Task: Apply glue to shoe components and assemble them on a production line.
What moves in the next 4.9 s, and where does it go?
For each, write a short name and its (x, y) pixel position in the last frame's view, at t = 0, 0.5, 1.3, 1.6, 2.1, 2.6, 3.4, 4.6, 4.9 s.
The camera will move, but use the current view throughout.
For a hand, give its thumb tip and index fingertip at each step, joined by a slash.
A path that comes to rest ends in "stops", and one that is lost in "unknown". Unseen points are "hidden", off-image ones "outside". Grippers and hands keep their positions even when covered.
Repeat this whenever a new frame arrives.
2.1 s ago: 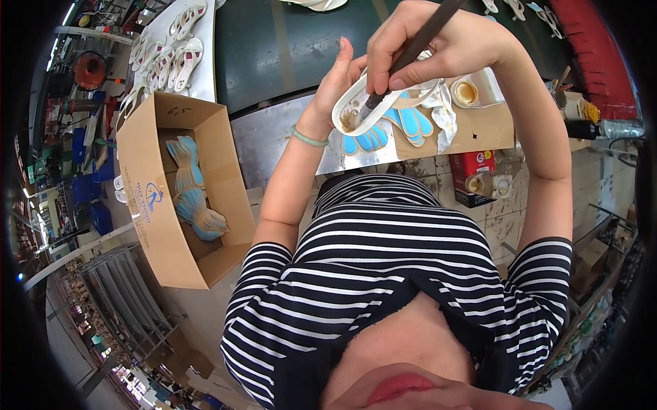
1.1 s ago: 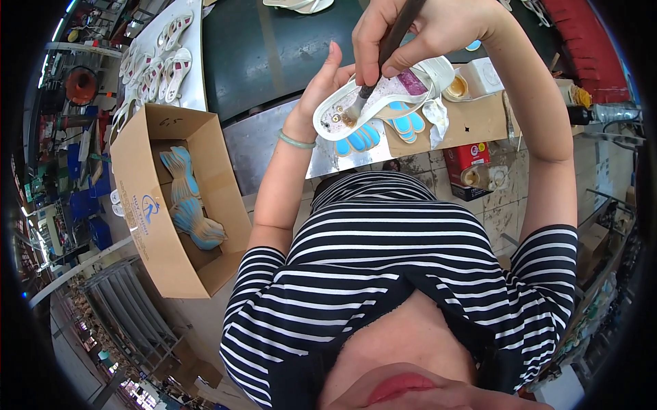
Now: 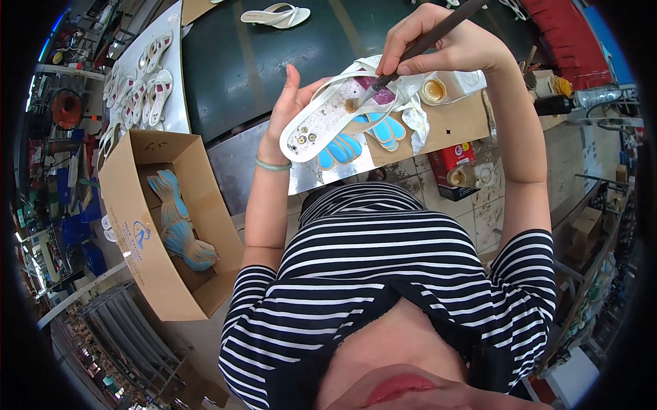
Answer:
white sandal with magenta patch: (344, 108) (341, 107) (324, 91) (324, 86) (281, 66) (285, 33) (291, 4) hidden hidden
thin dark-handled brush: (416, 50) (426, 45) (391, 101) (384, 67) (435, 52) (467, 106) (555, 211) (412, 288) (423, 304)
left hand: (286, 65)/(350, 80) (283, 66)/(347, 79) (270, 65)/(325, 69) (273, 69)/(321, 71) (256, 59)/(282, 61) (261, 14)/(283, 26) (264, 20)/(264, 25) (572, 252)/(568, 250) (592, 317)/(598, 323)
right hand: (408, 78)/(391, 78) (403, 74)/(393, 72) (359, 89)/(353, 84) (343, 80)/(335, 76) (448, 46)/(434, 39) (474, 101)/(467, 95) (563, 231)/(562, 221) (398, 291)/(395, 293) (414, 299)/(412, 300)

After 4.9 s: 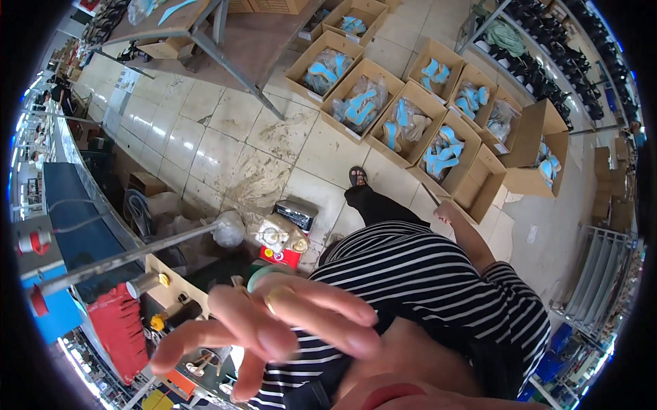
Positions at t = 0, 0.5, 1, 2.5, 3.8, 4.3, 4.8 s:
thin dark-handled brush: (431, 196) (426, 159) (433, 97) (424, 54) (366, 25) (409, 40) (355, 79)
blue insole with tan edge: hidden hidden hidden (343, 32) outside (295, 84) (340, 188)
left hand: (253, 404)/(154, 354) outside outside (339, 27)/(337, 28) outside (309, 70)/(302, 74) (339, 181)/(334, 188)
right hand: (434, 216)/(438, 218) (427, 171)/(431, 173) (430, 110)/(432, 111) (426, 54)/(429, 56) (359, 18)/(358, 18) (413, 43)/(413, 44) (328, 33)/(330, 32)

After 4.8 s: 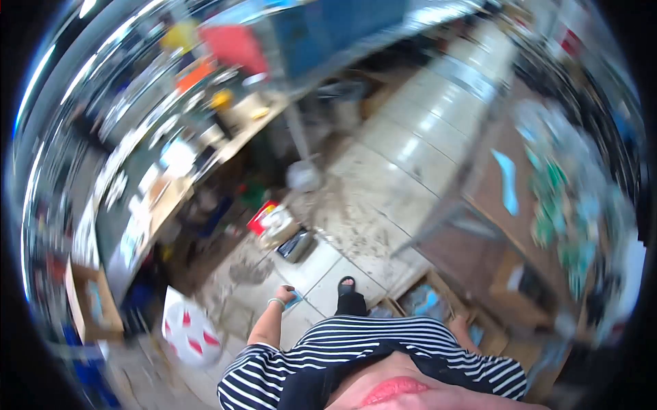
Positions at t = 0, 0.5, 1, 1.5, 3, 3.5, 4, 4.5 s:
thin dark-handled brush: (402, 340) (322, 228) (208, 202) (172, 170) (136, 188) (139, 187) (158, 182) (186, 176)
blue insole with tan edge: (294, 299) (270, 334) (203, 301) (123, 256) (124, 264) (125, 264) (112, 249) (108, 232)
left hand: (300, 301)/(297, 294) (267, 330)/(266, 325) (200, 298)/(198, 293) (120, 256)/(120, 252) (124, 262)/(122, 260) (124, 263)/(122, 260) (110, 248)/(109, 245) (104, 230)/(104, 226)
right hand: (459, 324)/(462, 325) (331, 234)/(337, 235) (214, 205)/(216, 205) (173, 179)/(175, 181) (134, 193)/(136, 194) (137, 192)/(139, 193) (157, 191)/(158, 192) (185, 190)/(185, 190)

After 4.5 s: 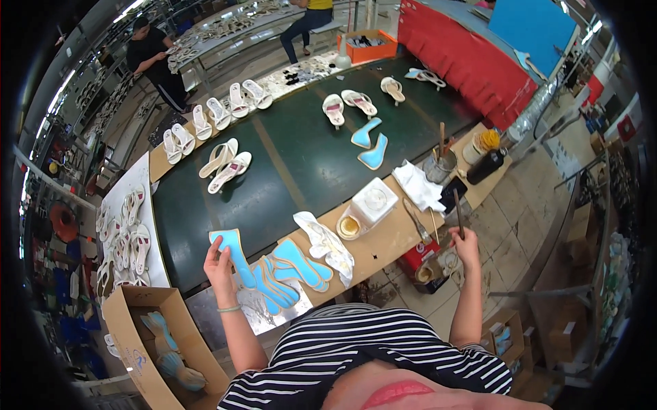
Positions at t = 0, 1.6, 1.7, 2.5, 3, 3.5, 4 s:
thin dark-handled brush: (459, 215) (387, 213) (380, 208) (364, 198) (368, 222) (367, 188) (367, 172)
glue brush with wide wooden handle: (416, 220) (375, 220) (370, 221) (360, 217) (355, 223) (353, 205) (352, 191)
blue insole with tan edge: (235, 253) (256, 260) (256, 260) (261, 265) (283, 252) (310, 253) (311, 253)
left hand: (225, 248)/(221, 237) (255, 250)/(248, 238) (255, 252)/(248, 239) (264, 265)/(260, 251) (286, 256)/(284, 234) (313, 255)/(317, 230) (314, 252)/(316, 226)
right hand: (454, 234)/(450, 232) (365, 222)/(366, 217) (362, 223)/(363, 218) (354, 219)/(357, 217) (351, 226)/(350, 223) (338, 209)/(341, 204) (335, 195)/(339, 192)

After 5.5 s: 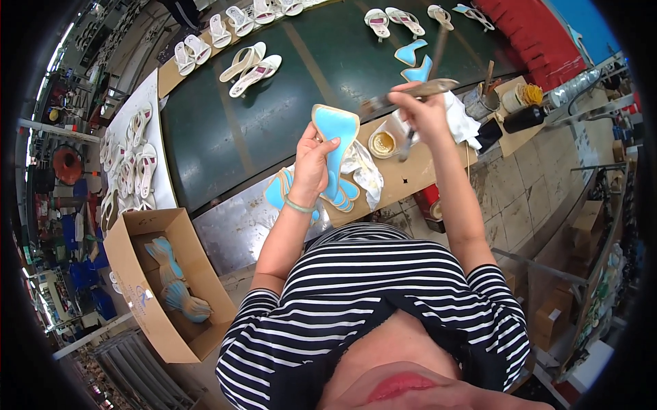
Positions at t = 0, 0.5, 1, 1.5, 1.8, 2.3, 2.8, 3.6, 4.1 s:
thin dark-handled brush: (426, 90) (403, 103) (395, 56) (377, 64) (375, 125) (379, 93) (368, 108) (402, 113) (403, 105)
glue brush with wide wooden handle: (411, 95) (395, 134) (400, 82) (389, 99) (387, 145) (385, 125) (380, 130) (406, 138) (404, 129)
blue insole with tan edge: (335, 141) (331, 135) (338, 150) (332, 139) (317, 126) (339, 131) (329, 131) (292, 126) (292, 139)
left hand: (338, 140)/(332, 118) (328, 138)/(323, 118) (335, 152)/(335, 132) (342, 164)/(331, 121) (333, 150)/(314, 112) (345, 158)/(339, 115) (339, 157)/(334, 121) (307, 141)/(298, 127) (282, 144)/(267, 123)
right hand: (396, 98)/(396, 92) (380, 133)/(380, 124) (382, 102)/(383, 94) (369, 109)/(370, 100) (374, 156)/(373, 146) (374, 137)/(374, 128) (366, 138)/(367, 128) (396, 141)/(398, 137) (391, 133)/(394, 132)

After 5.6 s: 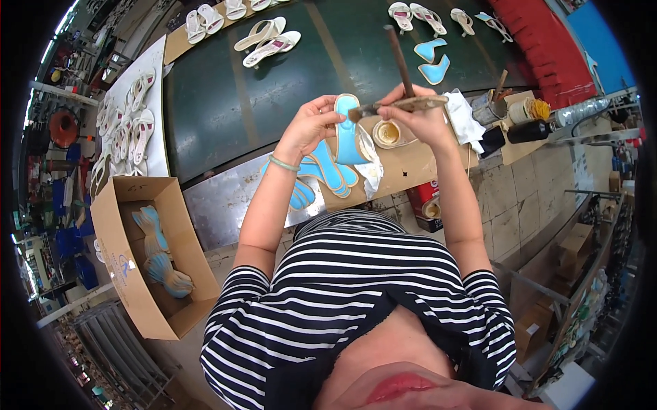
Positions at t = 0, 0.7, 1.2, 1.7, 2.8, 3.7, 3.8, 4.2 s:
thin dark-handled brush: (403, 74) (438, 77) (446, 98) (383, 72) (386, 105) (449, 104) (448, 101) (423, 91)
glue brush with wide wooden handle: (398, 106) (422, 88) (418, 114) (395, 101) (395, 130) (453, 133) (458, 128) (424, 115)
blue insole with tan edge: (348, 133) (342, 122) (338, 118) (349, 114) (354, 119) (305, 95) (294, 88) (289, 78)
left hand: (343, 116)/(345, 100) (332, 107)/(335, 96) (325, 96)/(331, 89) (343, 93)/(347, 87) (346, 131)/(359, 104) (297, 99)/(314, 80) (288, 91)/(304, 75) (274, 75)/(273, 65)
right hand: (381, 111)/(386, 104) (405, 89)/(410, 79) (413, 123)/(414, 110) (387, 112)/(384, 101) (392, 139)/(390, 129) (443, 136)/(448, 133) (451, 131)/(458, 131) (421, 115)/(430, 114)

